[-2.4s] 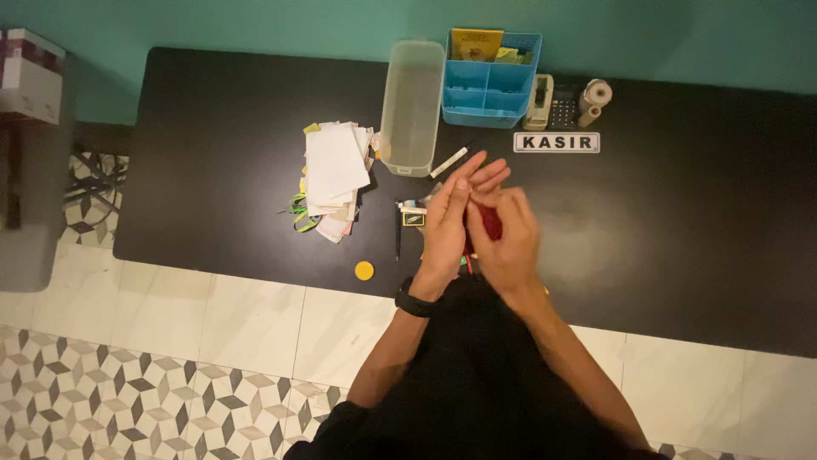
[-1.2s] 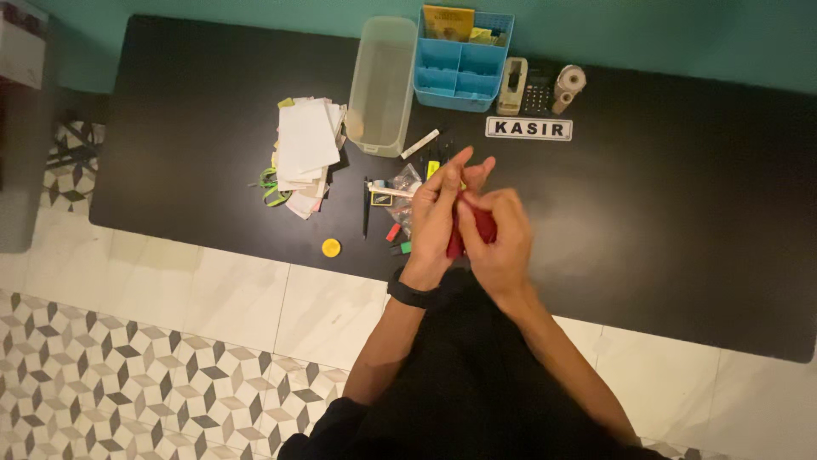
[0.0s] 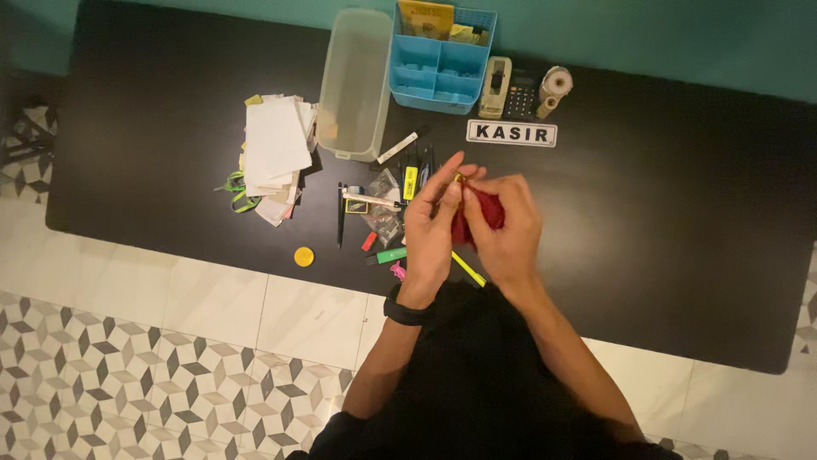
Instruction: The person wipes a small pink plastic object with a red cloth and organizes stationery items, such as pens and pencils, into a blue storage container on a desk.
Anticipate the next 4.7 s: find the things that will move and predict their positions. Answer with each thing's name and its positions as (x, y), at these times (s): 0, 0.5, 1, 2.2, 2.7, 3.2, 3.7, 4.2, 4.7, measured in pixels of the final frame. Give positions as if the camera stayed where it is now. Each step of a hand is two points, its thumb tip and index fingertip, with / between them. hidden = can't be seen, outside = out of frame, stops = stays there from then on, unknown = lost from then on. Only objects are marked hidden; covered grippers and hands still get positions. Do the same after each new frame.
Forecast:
red cloth: (483, 212) (476, 234) (471, 221) (413, 231) (398, 213) (398, 193) (394, 197) (392, 193) (405, 185)
small yellow-green plastic sharpener: (458, 179) (457, 187) (454, 194) (404, 188) (386, 171) (381, 171) (380, 168) (372, 170) (373, 172)
left hand: (456, 185)/(461, 158) (453, 188)/(459, 161) (451, 198)/(458, 171) (395, 187)/(403, 162) (380, 180)/(385, 149) (381, 184)/(390, 151) (378, 182)/(383, 150) stops
right hand: (468, 193)/(478, 184) (460, 210)/(469, 203) (459, 202)/(465, 190) (400, 215)/(410, 210) (384, 194)/(393, 185) (386, 173)/(393, 161) (379, 180)/(385, 169) (375, 177)/(381, 164) (390, 164)/(396, 153)

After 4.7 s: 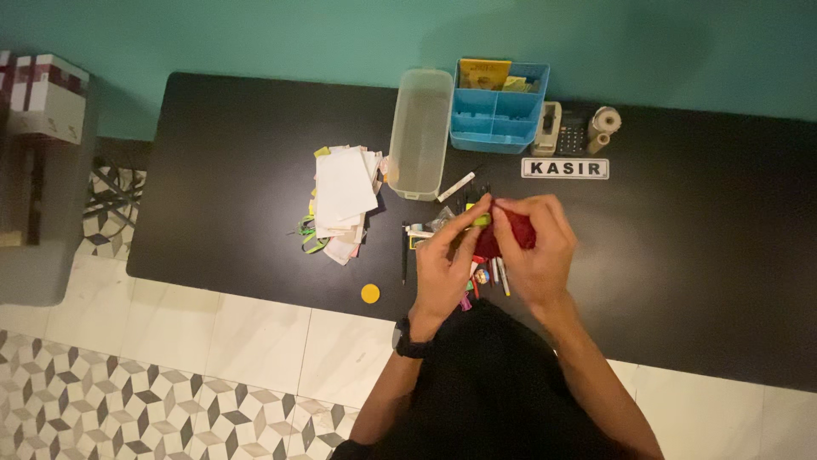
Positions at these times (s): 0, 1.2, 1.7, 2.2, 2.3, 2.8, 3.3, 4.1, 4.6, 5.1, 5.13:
red cloth: (513, 231) (507, 236) (494, 247) (506, 245) (503, 259) (538, 256) (569, 251) (576, 250) (568, 259) (569, 245) (575, 239)
small yellow-green plastic sharpener: (481, 220) (478, 222) (471, 210) (479, 215) (480, 211) (509, 219) (534, 229) (543, 226) (548, 224) (537, 222) (541, 225)
left hand: (479, 230)/(486, 201) (473, 230)/(482, 208) (467, 223)/(476, 207) (478, 230)/(482, 212) (473, 224)/(480, 208) (504, 232)/(506, 220) (530, 239)/(533, 224) (542, 238)/(547, 222) (540, 238)/(547, 219) (537, 239)/(536, 219) (539, 240)/(538, 220)
right hand: (498, 212)/(504, 202) (498, 215)/(503, 210) (481, 229)/(485, 220) (490, 228)/(498, 218) (484, 243)/(493, 232) (520, 240)/(527, 230) (554, 233)/(564, 227) (566, 232)/(574, 223) (555, 247)/(564, 238) (558, 229)/(566, 221) (560, 227)/(567, 219)

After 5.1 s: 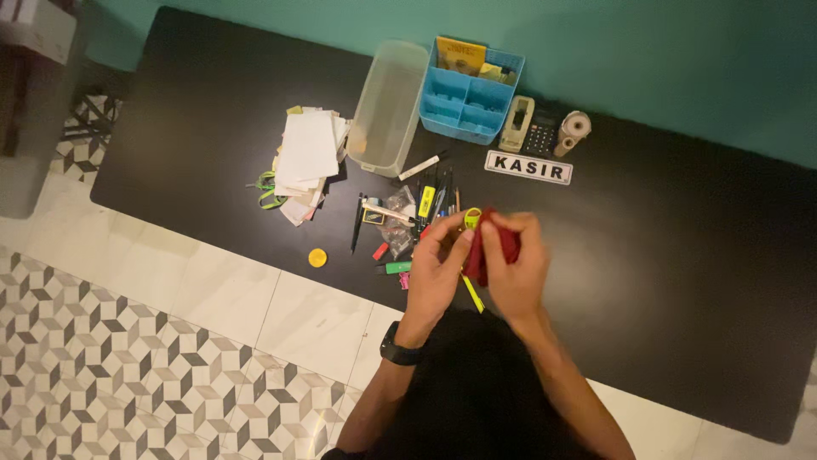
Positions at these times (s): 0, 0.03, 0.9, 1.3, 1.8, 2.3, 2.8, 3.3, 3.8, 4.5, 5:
red cloth: (495, 244) (502, 239) (500, 232) (496, 219) (486, 229) (477, 227) (468, 216) (451, 200) (454, 225) (479, 328) (463, 335)
small yellow-green plastic sharpener: (472, 218) (475, 221) (480, 215) (479, 206) (475, 194) (472, 195) (461, 192) (444, 183) (433, 183) hidden hidden
neon yellow pen: (472, 293) (472, 293) (472, 293) (472, 293) (472, 293) (472, 293) (472, 293) (472, 293) (472, 293) (441, 317) (447, 313)
left hand: (469, 235)/(473, 215) (470, 236)/(474, 216) (479, 225)/(486, 218) (475, 211)/(484, 204) (469, 197)/(479, 190) (466, 198)/(473, 191) (456, 197)/(460, 192) (441, 188)/(442, 186) (436, 194)/(435, 188) (371, 281)/(374, 272) (408, 316)/(395, 308)
right hand: (487, 227)/(497, 220) (489, 225)/(498, 218) (495, 216)/(501, 215) (495, 202)/(499, 202) (486, 209)/(483, 211) (479, 204)/(478, 208) (467, 196)/(472, 202) (449, 182)/(454, 187) (457, 205)/(461, 210) (470, 308)/(482, 307) (449, 320)/(460, 312)

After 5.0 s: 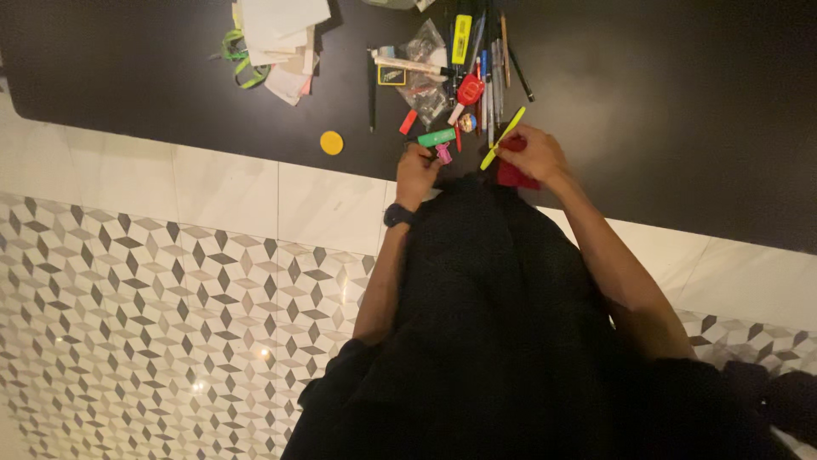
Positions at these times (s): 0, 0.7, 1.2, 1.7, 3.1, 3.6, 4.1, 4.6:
red cloth: (514, 166) (530, 130) (566, 139) (578, 118) (598, 66) (606, 66) (618, 59) (610, 73)
small pink plastic sharpener: (444, 153) (461, 129) (535, 86) (536, 83) (547, 72) (561, 69) (572, 64) (562, 62)
left hand: (445, 156)/(428, 149) (445, 128)/(463, 122) (508, 90)/(537, 85) (519, 91)/(545, 81) (544, 83)/(554, 76) (540, 81)/(560, 85) (551, 78)/(562, 76) (545, 74)/(558, 74)
right hand: (498, 151)/(507, 141) (537, 111)/(548, 86) (542, 127)/(555, 110) (565, 98)/(581, 87) (581, 58)/(604, 36) (581, 73)/(619, 39) (588, 71)/(629, 20) (578, 82)/(622, 46)

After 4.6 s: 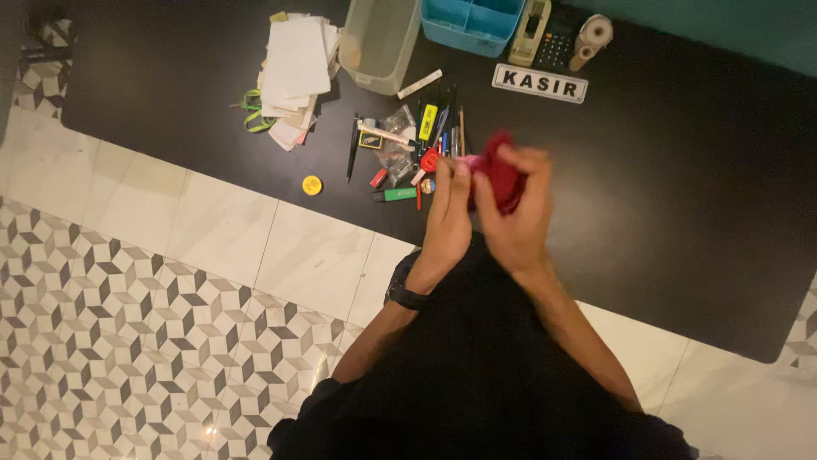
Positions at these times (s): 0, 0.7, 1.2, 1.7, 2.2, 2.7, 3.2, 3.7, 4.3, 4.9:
red cloth: (500, 172) (514, 155) (504, 171) (495, 187) (501, 168) (488, 176) (482, 187) (482, 190) (485, 166) (457, 177)
small pink plastic sharpener: (468, 161) (474, 165) (472, 159) (471, 162) (476, 156) (462, 160) (456, 166) (462, 165) (448, 163) (427, 151)
left hand: (459, 169)/(474, 171) (471, 171)/(483, 176) (460, 166)/(477, 168) (455, 161)/(474, 141) (460, 169)/(482, 147) (447, 168)/(477, 147) (449, 173)/(486, 158) (447, 174)/(480, 156) (435, 169)/(457, 160) (406, 146)/(441, 146)
right hand: (480, 177)/(506, 153) (494, 154)/(521, 137) (486, 167)/(511, 153) (477, 186)/(498, 167) (487, 165)/(506, 148) (473, 172)/(491, 158) (464, 185)/(484, 171) (465, 187)/(482, 173) (471, 159)/(487, 150) (441, 168)/(456, 153)

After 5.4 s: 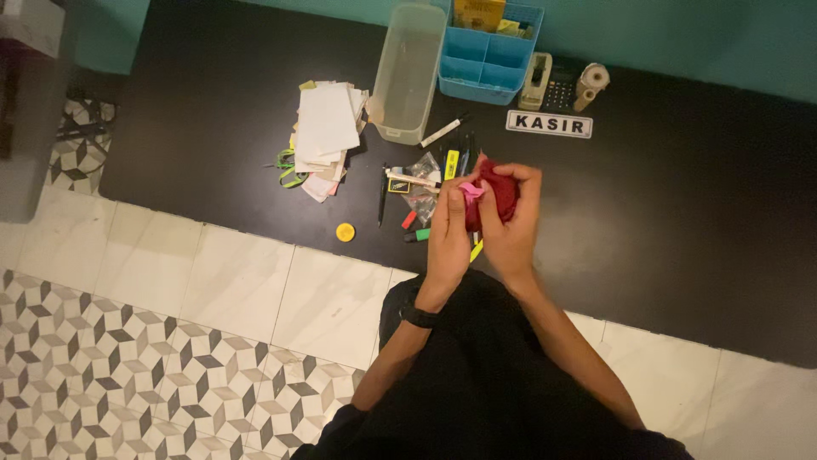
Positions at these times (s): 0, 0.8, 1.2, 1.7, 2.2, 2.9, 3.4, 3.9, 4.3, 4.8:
red cloth: (497, 194) (498, 205) (506, 194) (512, 174) (511, 162) (486, 203) (501, 190) (511, 183) (515, 192) (525, 222)
small pink plastic sharpener: (472, 190) (477, 190) (491, 190) (484, 172) (479, 169) (471, 172) (475, 171) (479, 175) (487, 181) (496, 206)
left hand: (453, 192)/(476, 183) (459, 174)/(495, 154) (476, 179)/(500, 155) (476, 173)/(501, 156) (470, 170)/(495, 150) (452, 176)/(482, 170) (466, 177)/(492, 164) (474, 184)/(491, 165) (482, 190)/(496, 170) (494, 215)/(505, 200)
right hand: (486, 187)/(501, 173) (482, 201)/(499, 189) (486, 190)/(507, 177) (499, 170)/(516, 161) (501, 157)/(518, 148) (474, 200)/(487, 189) (484, 185)/(501, 174) (493, 180)/(515, 168) (499, 191)/(519, 178) (509, 219)/(529, 208)

